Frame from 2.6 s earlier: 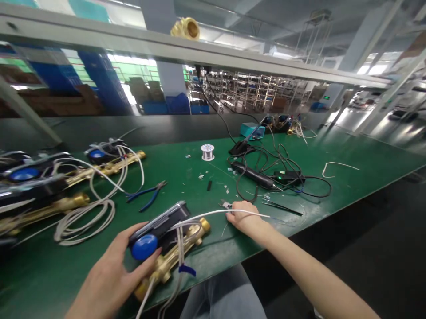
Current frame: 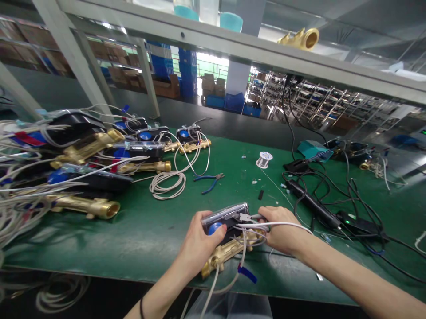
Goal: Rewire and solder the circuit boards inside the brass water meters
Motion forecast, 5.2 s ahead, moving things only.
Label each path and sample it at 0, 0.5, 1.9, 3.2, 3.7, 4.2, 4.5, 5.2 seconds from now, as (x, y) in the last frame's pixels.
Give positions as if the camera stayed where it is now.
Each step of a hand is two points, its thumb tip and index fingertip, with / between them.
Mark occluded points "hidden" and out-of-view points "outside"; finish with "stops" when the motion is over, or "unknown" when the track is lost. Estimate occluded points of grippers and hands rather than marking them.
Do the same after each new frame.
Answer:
green-handled cutting pliers: (255, 220) (263, 224) (276, 239) stops
black tweezers: (355, 264) (355, 264) (259, 207) (251, 206) (260, 220) (262, 215) (262, 212) (254, 202)
left hand: (224, 225)/(213, 216) (222, 219)/(211, 210) (221, 218)/(211, 208) (220, 218)/(210, 206) stops
right hand: (262, 225)/(262, 226) (272, 234)/(272, 230) (260, 208)/(259, 210) (254, 206)/(265, 212) (261, 223)/(260, 226) (266, 220)/(264, 222) (263, 213)/(262, 221) (257, 203)/(263, 212)

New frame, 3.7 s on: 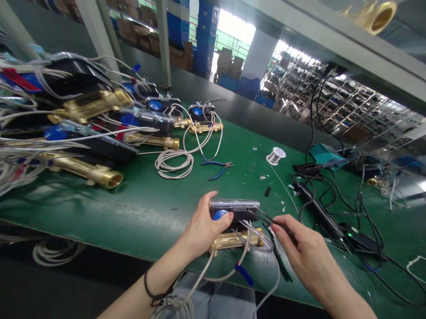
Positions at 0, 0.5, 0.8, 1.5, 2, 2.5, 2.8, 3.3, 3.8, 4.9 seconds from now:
green-handled cutting pliers: (276, 243) (276, 243) (276, 243) (276, 243) (276, 243) (276, 243) (291, 233) (278, 223) (258, 224) (257, 225)
black tweezers: (274, 222) (276, 217) (276, 214) (269, 204) (308, 240) (333, 258) stops
left hand: (230, 213)/(217, 195) (231, 212)/(217, 195) (230, 211)/(216, 194) (230, 212)/(215, 194) (231, 211)/(217, 194) (232, 210)/(216, 193) (233, 210)/(218, 194) (232, 213)/(217, 195) (232, 213)/(217, 198) (228, 216)/(216, 215)
right hand: (276, 226)/(271, 227) (281, 223)/(275, 224) (278, 215)/(274, 222) (273, 204)/(277, 213) (310, 249)/(305, 237) (295, 257)/(298, 260) (299, 240)/(298, 249) (285, 239)/(276, 216) (273, 241)/(264, 230) (266, 238)/(264, 231)

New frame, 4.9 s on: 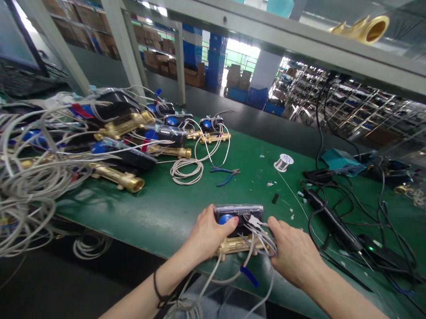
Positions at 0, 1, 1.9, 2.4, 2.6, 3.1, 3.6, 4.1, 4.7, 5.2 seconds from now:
green-handled cutting pliers: (263, 230) (257, 230) (253, 226) (287, 238) (287, 246) stops
black tweezers: (346, 270) (346, 270) (346, 270) (346, 270) (336, 260) (321, 243) (268, 211) (264, 208) (272, 223) (271, 219)
left hand: (233, 218)/(223, 218) (234, 217)/(222, 214) (241, 219)/(233, 214) (235, 211)/(224, 208) (235, 211)/(224, 207) (233, 214)/(224, 212) (232, 214)/(221, 210) (232, 214)/(223, 211) stops
right hand: (271, 244)/(270, 236) (265, 246)/(265, 237) (266, 248)/(264, 238) (293, 248)/(300, 239) (339, 263)/(337, 259) (325, 255)/(320, 243) (271, 211)/(269, 220) (268, 208)/(274, 219) (271, 229)/(269, 219) (276, 226)/(276, 226)

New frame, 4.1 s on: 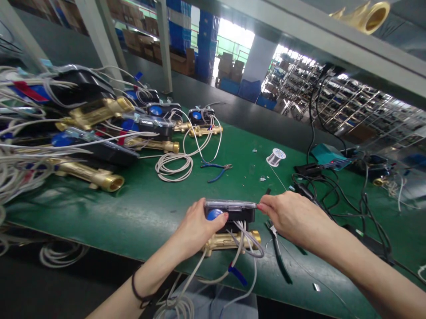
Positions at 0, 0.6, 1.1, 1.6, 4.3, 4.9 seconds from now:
black tweezers: (258, 206) (266, 220) (264, 217) (259, 213) (281, 209) (320, 248)
clear meter lid with circuit board: (230, 206) (232, 207) (233, 209) hidden (236, 191) (236, 193)
right hand: (261, 206)/(268, 216) (264, 228)/(263, 217) (270, 224)/(269, 223) (265, 218)/(267, 224) (290, 205)/(290, 208) (325, 256)/(324, 250)

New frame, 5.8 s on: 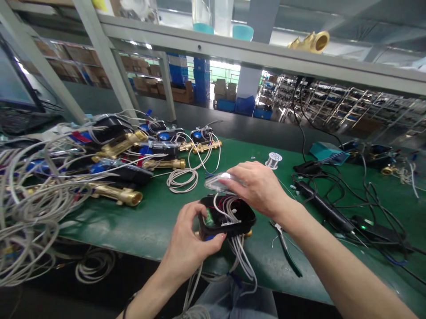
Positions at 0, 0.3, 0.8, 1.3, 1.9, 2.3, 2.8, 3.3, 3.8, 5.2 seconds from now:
brass water meter with black housing: (226, 222) (191, 202) (196, 225) (201, 225) stops
green-handled cutting pliers: (283, 241) (283, 241) (283, 241) (283, 241) (283, 241) (283, 241) (288, 231) (303, 220) (238, 246) hidden
clear meter lid with circuit board: (224, 183) (244, 195) (231, 247) (237, 247) (243, 247) (240, 253) (243, 253) (243, 252) (240, 249) (233, 255)
left hand: (219, 231)/(207, 219) (200, 215)/(191, 210) (199, 253)/(196, 243) (214, 278)/(226, 260) (223, 268)/(227, 264) (224, 268)/(227, 265) (223, 274)/(226, 267) (222, 278)/(227, 270) (223, 276)/(227, 266) (221, 276)/(230, 271)
right hand: (221, 180)/(229, 181) (254, 213)/(256, 217) (264, 271)/(266, 297) (244, 227)/(247, 232) (261, 232)/(260, 238) (267, 238)/(271, 238) (296, 243)/(305, 251) (320, 245)/(309, 239) (272, 262)/(247, 249) (228, 271)/(239, 261)

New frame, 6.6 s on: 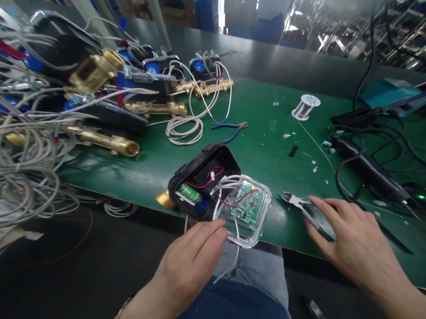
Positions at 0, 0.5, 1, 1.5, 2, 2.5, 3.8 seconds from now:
green-handled cutting pliers: (308, 211) (296, 205) stops
black tweezers: (394, 237) (353, 205) (351, 216) (380, 220) (328, 218) (250, 216) (243, 216)
left hand: (217, 240)/(228, 233) (213, 237)/(223, 230) (218, 238)/(227, 229) (227, 240)/(233, 230) (218, 242)/(230, 235) stops
right hand: (307, 224)/(310, 201) (347, 207)/(349, 201) (344, 216)/(346, 209) (374, 223)/(384, 225) unknown

